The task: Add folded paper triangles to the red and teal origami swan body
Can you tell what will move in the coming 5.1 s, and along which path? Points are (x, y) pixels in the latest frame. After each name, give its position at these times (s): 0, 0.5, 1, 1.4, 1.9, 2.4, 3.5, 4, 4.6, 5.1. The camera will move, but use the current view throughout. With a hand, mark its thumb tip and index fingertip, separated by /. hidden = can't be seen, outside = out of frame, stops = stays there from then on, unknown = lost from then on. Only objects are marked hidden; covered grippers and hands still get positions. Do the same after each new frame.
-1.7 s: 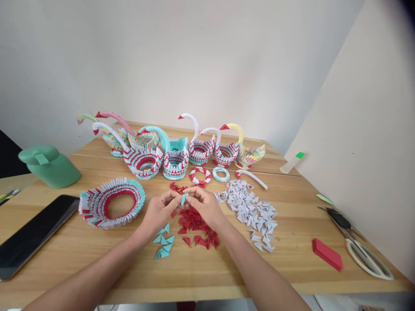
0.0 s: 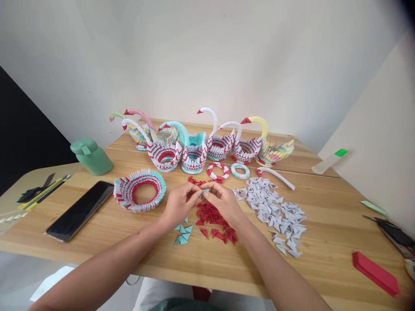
left hand: (201, 191)/(200, 195) (201, 188)/(199, 193) (205, 191)/(201, 190) (204, 196)/(203, 189) (200, 194)/(202, 195) (199, 194)/(201, 195) (201, 193)/(201, 195) (200, 193)/(200, 195) (201, 196)/(203, 188) (198, 194)/(200, 184)

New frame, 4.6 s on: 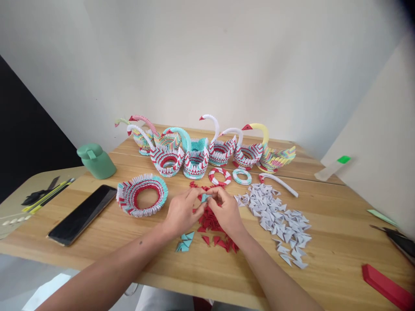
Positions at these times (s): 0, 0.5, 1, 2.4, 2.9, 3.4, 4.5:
left hand: (202, 202)/(205, 194) (199, 199)/(201, 190) (201, 200)/(203, 190) (201, 195)/(201, 200) (203, 196)/(202, 200) (203, 195)/(202, 197) (161, 204)/(169, 194)

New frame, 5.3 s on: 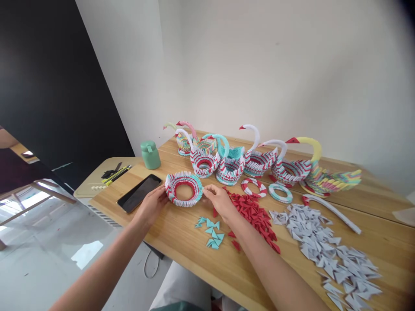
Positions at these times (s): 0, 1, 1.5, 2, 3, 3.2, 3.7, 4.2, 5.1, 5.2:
red and teal origami swan body: (184, 189) (237, 187) (250, 192) (258, 196) (254, 196) (254, 196) (251, 195) (252, 194) stops
teal folded paper triangle: (203, 189) (284, 193) (290, 208) (280, 213) (272, 214) (272, 214) (267, 214) (268, 210) hidden hidden
left hand: (169, 187)/(173, 183) (224, 181)/(227, 176) (235, 187)/(239, 181) (242, 193)/(245, 184) (241, 190)/(243, 184) (241, 191)/(242, 186) (242, 193)/(243, 185) (242, 192)/(242, 184) (249, 202)/(241, 181) (246, 199)/(240, 180)
right hand: (202, 188)/(202, 191) (287, 196)/(284, 198) (293, 210)/(291, 211) (281, 215)/(284, 216) (272, 216)/(275, 217) (271, 216)/(276, 217) (269, 216)/(271, 217) (271, 211)/(267, 211) (288, 206)/(271, 205) (299, 205)/(276, 200)

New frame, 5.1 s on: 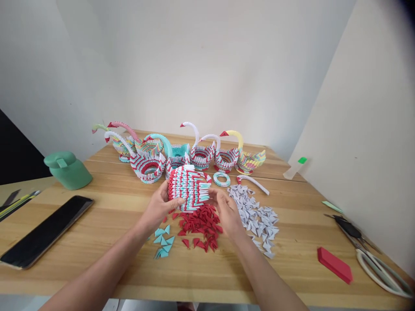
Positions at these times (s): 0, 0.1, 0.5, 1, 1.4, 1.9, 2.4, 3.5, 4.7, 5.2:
red and teal origami swan body: (188, 188) (187, 188) (182, 184) (175, 184) (172, 184) (170, 182) (170, 180) (179, 186) (182, 185) (183, 186)
teal folded paper triangle: hidden hidden hidden hidden hidden hidden (184, 210) (210, 190) (206, 192) (202, 197)
left hand: (186, 198)/(181, 178) (183, 196)/(180, 178) (177, 189)/(175, 174) (162, 177)/(166, 172) (153, 172)/(161, 171) (153, 173)/(160, 169) (152, 172)/(160, 169) (167, 179)/(172, 176) (169, 181)/(174, 178) (171, 183)/(175, 179)
right hand: (217, 191)/(207, 194) (225, 187)/(211, 188) (231, 182)/(225, 184) (227, 184)/(224, 185) (211, 194)/(208, 195) (165, 231)/(163, 227) (185, 213)/(179, 209) (208, 191)/(209, 188) (208, 194)/(206, 191) (205, 197)/(202, 195)

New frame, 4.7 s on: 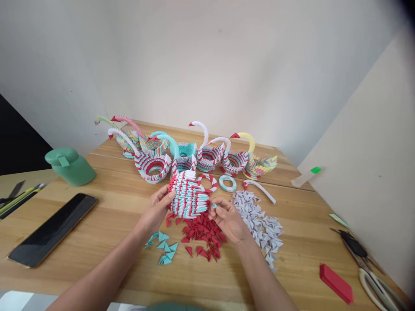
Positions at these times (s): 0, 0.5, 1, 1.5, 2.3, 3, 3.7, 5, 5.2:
red and teal origami swan body: (189, 195) (190, 196) (189, 196) (190, 196) (189, 194) (192, 195) (175, 180) (181, 187) (184, 189)
left hand: (176, 191)/(180, 186) (177, 193)/(181, 187) (179, 195)/(182, 188) (179, 194)/(182, 190) (179, 195)/(182, 189) (190, 206)/(185, 189) (171, 193)/(165, 175) (179, 198)/(174, 178) (181, 199)/(176, 182)
right hand: (217, 209)/(213, 203) (212, 212)/(209, 207) (211, 213)/(209, 209) (211, 212)/(209, 208) (208, 205)/(205, 204) (208, 206)/(208, 211) (180, 231)/(175, 232) (219, 207)/(215, 195) (225, 203)/(221, 196)

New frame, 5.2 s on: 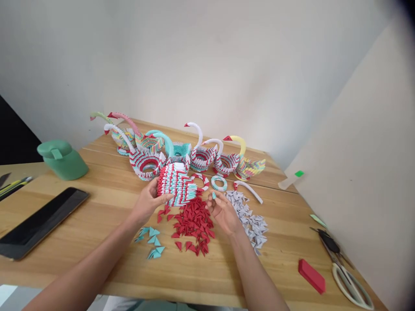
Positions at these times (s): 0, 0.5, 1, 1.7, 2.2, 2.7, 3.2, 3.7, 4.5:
red and teal origami swan body: (176, 185) (179, 188) (180, 189) (186, 195) stops
teal folded paper triangle: (214, 195) (219, 196) (213, 200) (207, 205) (206, 205) (204, 204) stops
left hand: (173, 194)/(169, 178) (176, 198)/(172, 181) (177, 198)/(173, 182) (183, 207)/(179, 191) (184, 207)/(180, 190) stops
right hand: (214, 199)/(211, 193) (220, 196)/(220, 195) (212, 199)/(212, 196) (211, 204)/(207, 205) (210, 203)/(206, 206) (209, 203)/(206, 208) (206, 203)/(207, 211) (208, 202)/(208, 212) (204, 204)/(206, 212)

